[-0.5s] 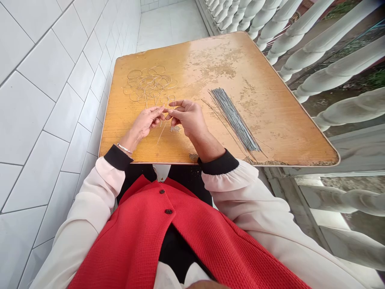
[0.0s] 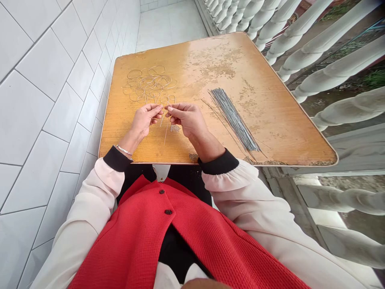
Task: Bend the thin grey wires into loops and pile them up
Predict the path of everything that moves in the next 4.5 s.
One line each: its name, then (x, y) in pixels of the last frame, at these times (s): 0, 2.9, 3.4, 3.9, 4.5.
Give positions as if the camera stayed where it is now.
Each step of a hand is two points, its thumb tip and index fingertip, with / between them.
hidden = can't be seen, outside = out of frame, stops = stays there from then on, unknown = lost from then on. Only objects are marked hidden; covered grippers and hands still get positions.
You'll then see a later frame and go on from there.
thin grey wire: hidden hidden (230, 127) (232, 124) (234, 119)
left hand: (162, 106)/(162, 109) (158, 120)/(160, 118) (158, 120)/(161, 118) (157, 123)/(159, 121) (154, 122)/(157, 121)
right hand: (163, 107)/(166, 111) (229, 122)/(222, 125) (231, 121)/(231, 121) unknown

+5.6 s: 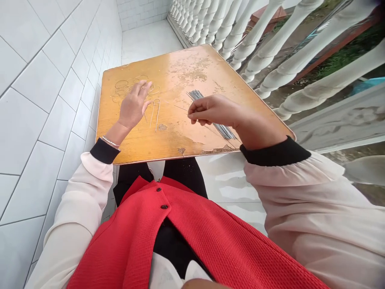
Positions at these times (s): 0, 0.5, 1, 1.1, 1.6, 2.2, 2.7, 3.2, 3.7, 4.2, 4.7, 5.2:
thin grey wire: (194, 120) (164, 121) (162, 115) (159, 114) (156, 106) (161, 119) (151, 111) (150, 112) (150, 116) (149, 119) (149, 119) (154, 129)
left hand: (150, 103)/(150, 90) (132, 104)/(128, 99) (122, 103)/(122, 109) (113, 99)/(110, 109) (129, 108)/(130, 114) (144, 112)/(136, 114) (143, 101)/(143, 110) (143, 102)/(142, 109) (142, 101)/(143, 112) (142, 101)/(141, 114) (141, 102)/(141, 111) (142, 121)/(150, 113)
right hand: (185, 117)/(191, 119) (153, 118)/(158, 122) (190, 125)/(192, 128) (201, 123)/(201, 128) (170, 106)/(167, 106) (149, 119)/(154, 122) (147, 109)/(152, 114) (149, 110)/(154, 116) (149, 112)/(154, 118) (149, 114)/(154, 120) (148, 111)/(152, 118) (147, 117)/(151, 118)

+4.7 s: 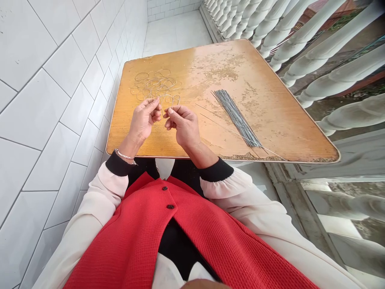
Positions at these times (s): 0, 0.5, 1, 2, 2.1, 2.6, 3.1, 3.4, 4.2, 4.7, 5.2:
thin grey wire: (164, 113) (167, 124) (166, 127) (168, 112) (168, 113) (170, 115) (169, 123) (167, 116) (168, 117) stops
left hand: (159, 96)/(157, 105) (157, 115)/(166, 108) (155, 111)/(153, 114) (166, 110)/(162, 116) (166, 111)/(162, 116) (169, 105)/(166, 106) (172, 110)/(166, 114) (164, 110)/(162, 114) (166, 107)/(162, 112) (168, 107)/(164, 113) (170, 108)/(165, 115)
right hand: (164, 106)/(167, 112) (162, 112)/(166, 113) (162, 113)/(165, 112) (164, 108)/(167, 111) (164, 108)/(168, 112) (167, 108)/(169, 109) (169, 115)/(168, 115) stops

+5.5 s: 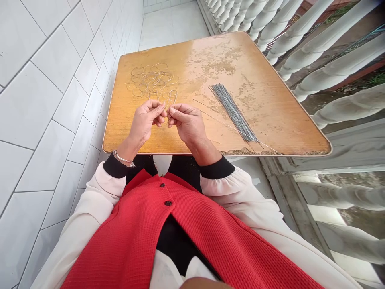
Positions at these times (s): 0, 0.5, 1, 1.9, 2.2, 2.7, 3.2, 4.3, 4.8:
thin grey wire: (167, 111) (166, 110) (168, 119) (168, 112) (168, 111) (169, 113) (169, 121) (166, 120) (169, 122)
left hand: (168, 99)/(161, 109) (164, 105)/(160, 107) (167, 113)/(162, 116) (166, 111)/(166, 114) (168, 111)/(167, 115) (166, 111)/(168, 114) (165, 112)/(164, 99) (161, 99)/(160, 104) (170, 127)/(168, 127)
right hand: (165, 106)/(167, 114) (163, 108)/(168, 115) (164, 107)/(170, 115) (167, 105)/(167, 108) (167, 106)/(168, 110) (169, 106)/(170, 111) (169, 104)/(171, 108) (161, 112)/(166, 116) (165, 110)/(171, 115)

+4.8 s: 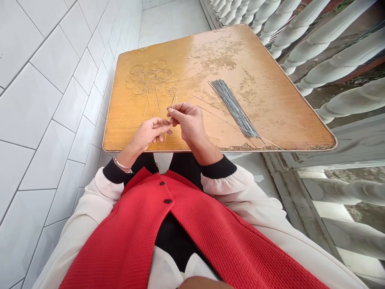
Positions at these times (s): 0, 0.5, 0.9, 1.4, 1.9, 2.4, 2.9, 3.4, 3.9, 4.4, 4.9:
left hand: (169, 126)/(167, 125) (170, 124)/(170, 125) (165, 110)/(162, 103) (168, 117)/(173, 99) (163, 113)/(168, 102) (164, 116)/(166, 100) (162, 100)/(159, 109) (163, 101)/(160, 108) (160, 102)/(161, 109) (169, 110)/(165, 114) (170, 120)/(169, 122)

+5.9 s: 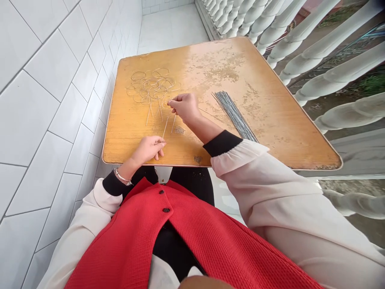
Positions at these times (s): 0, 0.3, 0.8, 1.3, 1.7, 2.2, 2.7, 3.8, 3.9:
thin grey wire: (241, 139) (241, 139) (241, 139) (241, 139) (225, 124) (234, 125) (192, 136) (182, 115) (180, 116)
left hand: (164, 143)/(166, 146) (166, 145)/(167, 146) (168, 142)/(165, 146) (166, 142)/(163, 147) (166, 144)/(164, 148) (168, 117)/(171, 114) (176, 117)/(166, 119) (172, 105)/(172, 115) (173, 104)/(170, 116)
right hand: (168, 104)/(170, 107) (177, 98)/(176, 101) (172, 100)/(170, 100) (217, 86)/(218, 91) (222, 124)/(223, 127) (227, 120)/(225, 122) (172, 123)/(179, 127) (176, 98)/(177, 111) (177, 100)/(178, 113)

